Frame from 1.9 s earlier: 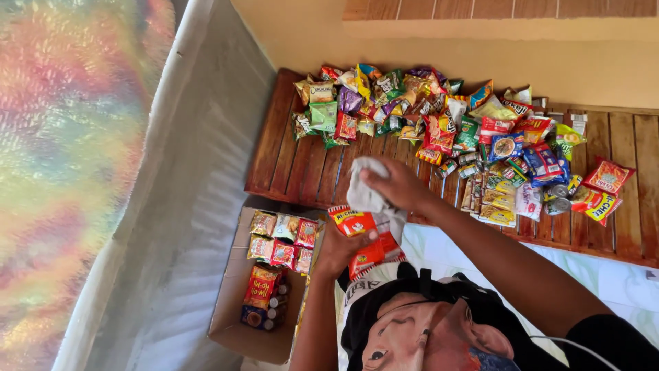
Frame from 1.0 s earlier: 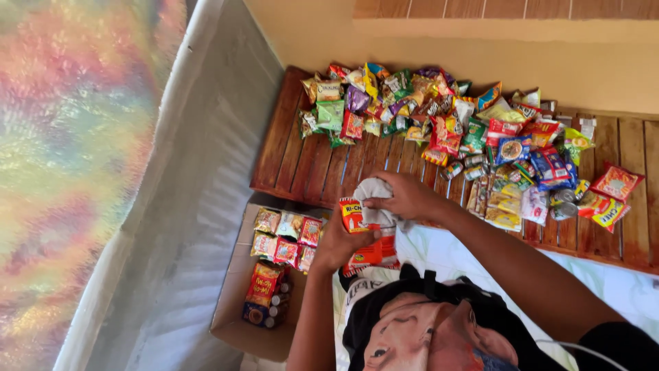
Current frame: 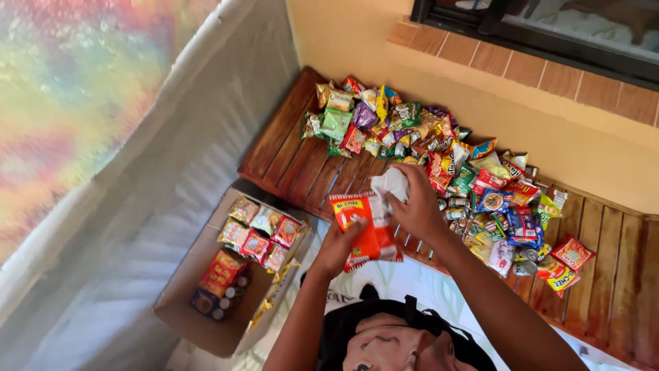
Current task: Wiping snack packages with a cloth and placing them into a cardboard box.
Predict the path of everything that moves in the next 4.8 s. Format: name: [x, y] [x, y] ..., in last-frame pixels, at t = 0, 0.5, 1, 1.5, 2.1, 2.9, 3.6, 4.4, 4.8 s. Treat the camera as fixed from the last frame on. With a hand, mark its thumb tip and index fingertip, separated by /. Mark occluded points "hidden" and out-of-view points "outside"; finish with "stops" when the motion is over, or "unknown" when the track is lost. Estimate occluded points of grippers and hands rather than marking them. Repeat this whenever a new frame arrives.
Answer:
white cloth: [389, 187] [373, 191] [363, 222] [372, 213] [366, 206] [389, 196] [387, 219] [347, 247] [381, 204]
red and yellow Ri-Chee snack packet: [364, 229] [369, 235] [344, 215] [339, 215] [366, 234] [381, 235] [363, 208] [350, 221] [363, 231]
left hand: [363, 220]/[365, 213] [359, 217]/[373, 220] [317, 206]/[346, 200] [314, 207]/[343, 198] [381, 238]/[376, 215] [393, 248]/[390, 230] [363, 210]/[346, 196] [313, 214]/[351, 210] [334, 213]/[358, 212]
right hand: [385, 189]/[397, 166] [372, 203]/[370, 180] [360, 261]/[341, 249] [364, 226]/[366, 195] [361, 206]/[358, 186] [383, 177]/[389, 183] [370, 232]/[382, 198] [348, 258]/[337, 233] [371, 186]/[374, 168]

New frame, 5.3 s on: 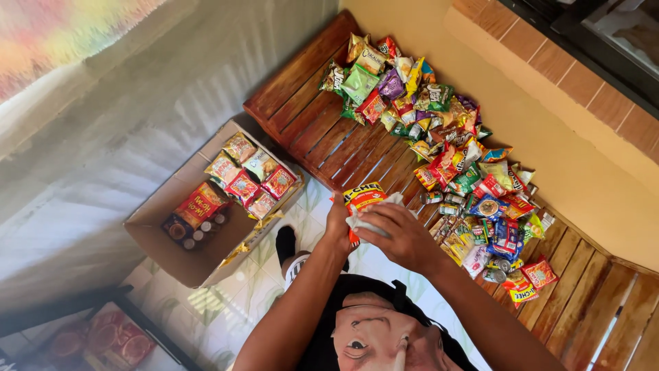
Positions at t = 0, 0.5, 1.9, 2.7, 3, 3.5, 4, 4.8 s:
white cloth: [371, 218] [377, 246] [389, 232] [400, 226] [404, 223] [377, 241] [379, 195] [385, 194]
red and yellow Ri-Chee snack packet: [364, 206] [365, 206] [375, 247] [374, 246] [378, 234] [355, 234] [356, 209] [323, 209]
left hand: [335, 190]/[371, 192] [341, 176]/[367, 188] [393, 255]/[375, 178] [380, 215]/[386, 214] [372, 203]/[384, 195] [339, 212]/[354, 223] [345, 197]/[352, 202] [307, 214]/[310, 214]
right hand: [369, 242]/[357, 228] [372, 245]/[373, 229] [388, 227]/[385, 202] [401, 221]/[397, 206] [407, 195]/[403, 203] [393, 211]/[384, 213] [378, 188]/[386, 187] [337, 202]/[337, 204]

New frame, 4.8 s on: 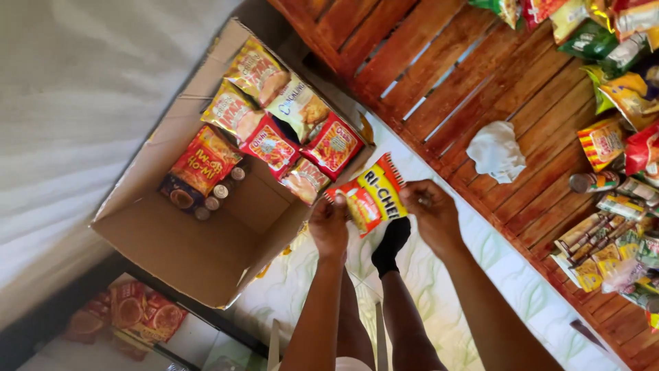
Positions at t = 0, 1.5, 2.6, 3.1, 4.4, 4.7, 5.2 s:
red and yellow Ri-Chee snack packet: [371, 195] [302, 173] [321, 160] stops
red Okeji snack packet: [645, 147] [645, 147] [645, 147] outside [481, 185] [465, 188] [437, 196]
left hand: [339, 196]/[343, 193] [290, 190]/[295, 191] [427, 175]/[427, 166] [638, 141]/[631, 141] [451, 165]/[447, 180] [432, 168]/[440, 172] [406, 178]/[411, 187]
right hand: [405, 192]/[404, 192] [295, 195]/[300, 176] [491, 207]/[493, 205] [655, 141]/outside [530, 189]/[525, 183] [512, 190]/[500, 186] [480, 195]/[478, 186]

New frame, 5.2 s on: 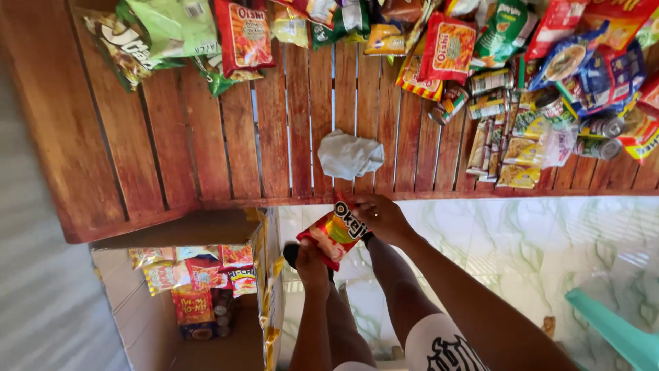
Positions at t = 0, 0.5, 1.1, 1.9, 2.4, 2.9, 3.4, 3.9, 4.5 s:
white cloth: [349, 156] [349, 156] [345, 161] [342, 288] outside outside outside outside outside
red Okeji snack packet: [336, 231] [341, 217] [332, 225] [371, 346] outside outside outside outside outside
left hand: [303, 240]/[318, 236] [320, 239]/[322, 229] [340, 223]/[327, 215] [385, 331]/[363, 298] outside outside outside outside outside
right hand: [354, 213]/[353, 199] [352, 190]/[354, 186] [331, 175]/[329, 154] [344, 310]/[339, 281] outside outside unknown

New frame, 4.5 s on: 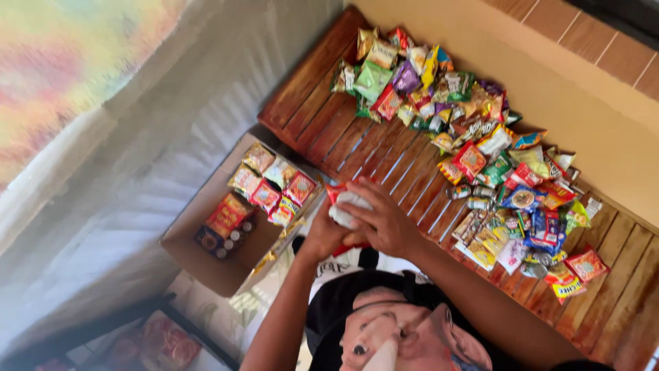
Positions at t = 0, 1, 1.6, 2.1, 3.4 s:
white cloth: [349, 209] [375, 174] [331, 208] [360, 213] [327, 205]
red Okeji snack packet: [343, 218] [347, 194] [329, 215] [338, 221] [329, 222]
left hand: [361, 227]/[347, 193] [323, 192]/[336, 187] [317, 201]/[337, 194] [327, 211]/[337, 200] [313, 205]/[340, 200]
right hand: [352, 229]/[339, 209] [381, 160]/[375, 167] [333, 223]/[328, 204] [353, 194]/[355, 191] [341, 203]/[341, 174]

